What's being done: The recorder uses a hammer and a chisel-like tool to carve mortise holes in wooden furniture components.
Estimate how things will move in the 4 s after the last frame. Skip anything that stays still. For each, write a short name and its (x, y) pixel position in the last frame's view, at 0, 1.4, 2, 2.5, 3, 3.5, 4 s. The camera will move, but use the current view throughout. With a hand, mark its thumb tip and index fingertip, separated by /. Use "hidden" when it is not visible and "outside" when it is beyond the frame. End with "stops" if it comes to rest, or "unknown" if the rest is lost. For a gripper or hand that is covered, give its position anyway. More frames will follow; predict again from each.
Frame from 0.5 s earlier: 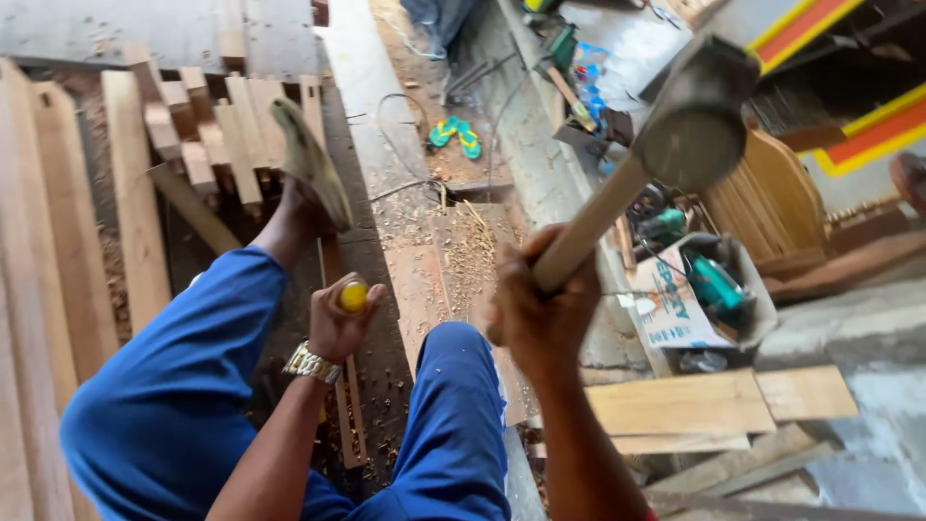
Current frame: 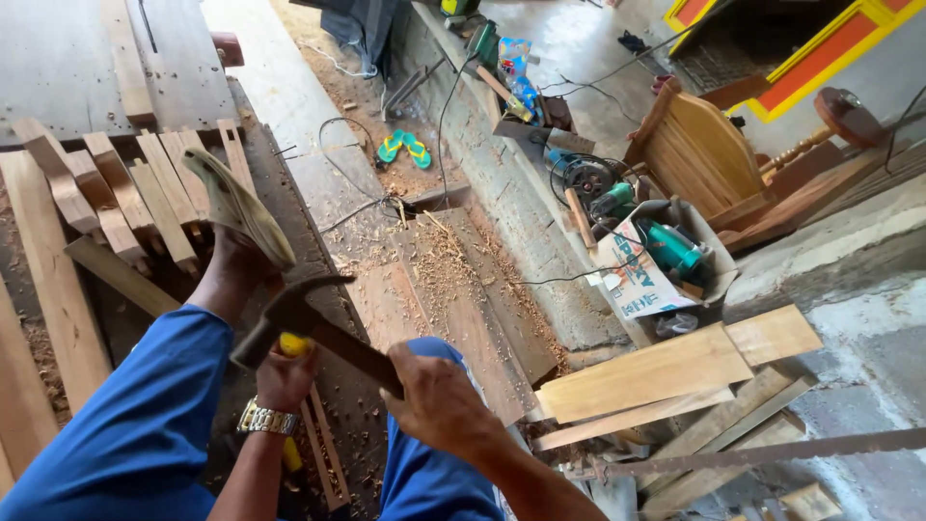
claw hammer with wooden handle: (330, 334) (327, 345) (423, 367) (450, 379) (453, 383) (451, 392) (447, 402)
yellow-handled chisel: (294, 349) (279, 353) (287, 363) (302, 371) (280, 310) (260, 339) (255, 333)
left hand: (324, 330)/(315, 330) (310, 340)/(301, 344) (324, 344)/(315, 354) (331, 338)/(323, 361) (302, 277)/(295, 295) (276, 296)/(269, 317) (279, 299)/(273, 322)
right hand: (385, 390)/(399, 367) (377, 410)/(390, 378) (417, 406)/(442, 392) (438, 405)/(457, 404) (439, 405)/(460, 405) (437, 412)/(458, 412) (443, 428)/(476, 422)

